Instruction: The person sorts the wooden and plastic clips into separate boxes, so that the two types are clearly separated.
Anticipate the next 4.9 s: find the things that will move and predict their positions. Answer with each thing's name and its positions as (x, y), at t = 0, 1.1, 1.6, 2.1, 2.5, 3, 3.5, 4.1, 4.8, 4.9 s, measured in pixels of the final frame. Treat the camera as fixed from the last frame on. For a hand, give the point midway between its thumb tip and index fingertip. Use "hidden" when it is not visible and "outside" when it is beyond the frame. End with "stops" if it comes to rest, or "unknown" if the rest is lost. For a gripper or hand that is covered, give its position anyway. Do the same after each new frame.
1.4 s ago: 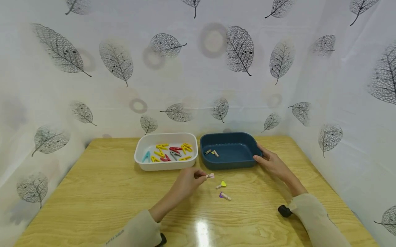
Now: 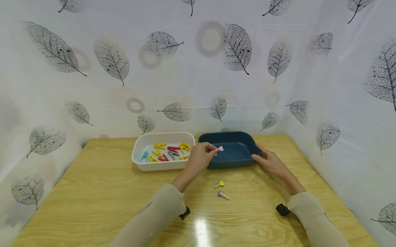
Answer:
wooden clip with pink heart: (219, 149) (221, 142) (224, 146) (223, 156) stops
left hand: (217, 151) (219, 143) (221, 143) (221, 142) (220, 142) (220, 146) (223, 155) (225, 172) (225, 188) (225, 189)

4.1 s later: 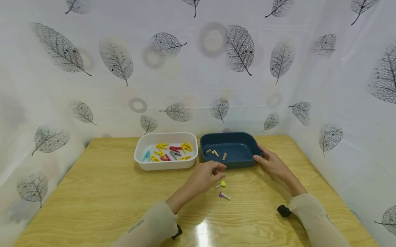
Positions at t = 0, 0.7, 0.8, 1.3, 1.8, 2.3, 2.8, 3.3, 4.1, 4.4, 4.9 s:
wooden clip with purple heart: (225, 196) (225, 196) (225, 196) (226, 197) (225, 195) (225, 196) (226, 198) (224, 193) (217, 176) (215, 168) (213, 157)
left hand: (226, 172) (227, 188) (227, 190) (226, 195) (225, 198) (224, 198) (226, 200) (224, 196) (216, 179) (215, 170) (213, 159)

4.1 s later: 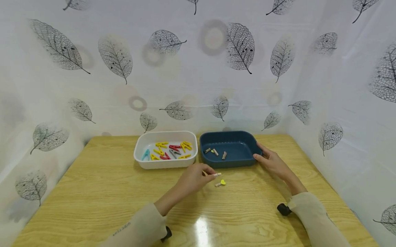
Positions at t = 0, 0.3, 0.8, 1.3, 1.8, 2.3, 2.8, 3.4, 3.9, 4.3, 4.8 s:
wooden clip with purple heart: (217, 174) (214, 166) (213, 156) (214, 149) (215, 145) (217, 141) (218, 136) (221, 134) (222, 149) stops
left hand: (216, 177) (215, 169) (212, 157) (213, 150) (214, 146) (216, 142) (218, 137) (220, 134) (220, 135) (222, 136) (222, 141)

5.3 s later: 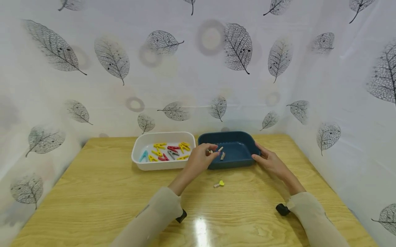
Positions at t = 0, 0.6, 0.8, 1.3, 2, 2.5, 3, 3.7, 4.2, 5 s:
left hand: (219, 151) (217, 164) (216, 169) (213, 177) (215, 183) (217, 183) (218, 184) (219, 186) (218, 187) (217, 182)

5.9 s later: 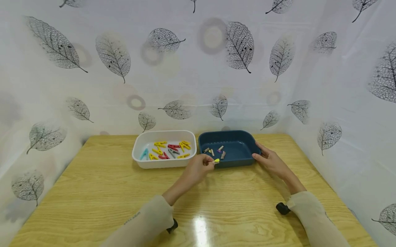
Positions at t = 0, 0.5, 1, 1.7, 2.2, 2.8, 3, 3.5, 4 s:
wooden clip with yellow heart: (215, 161) (217, 155) (222, 151) (222, 145) (225, 144) (230, 143) (232, 143) (230, 152) (230, 152)
left hand: (214, 165) (216, 158) (220, 153) (221, 147) (224, 145) (229, 144) (231, 144) (229, 142) (222, 143)

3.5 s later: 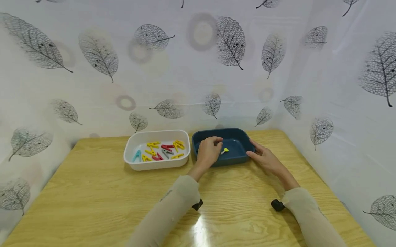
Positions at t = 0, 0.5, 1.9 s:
left hand: (223, 141) (216, 141) (201, 146)

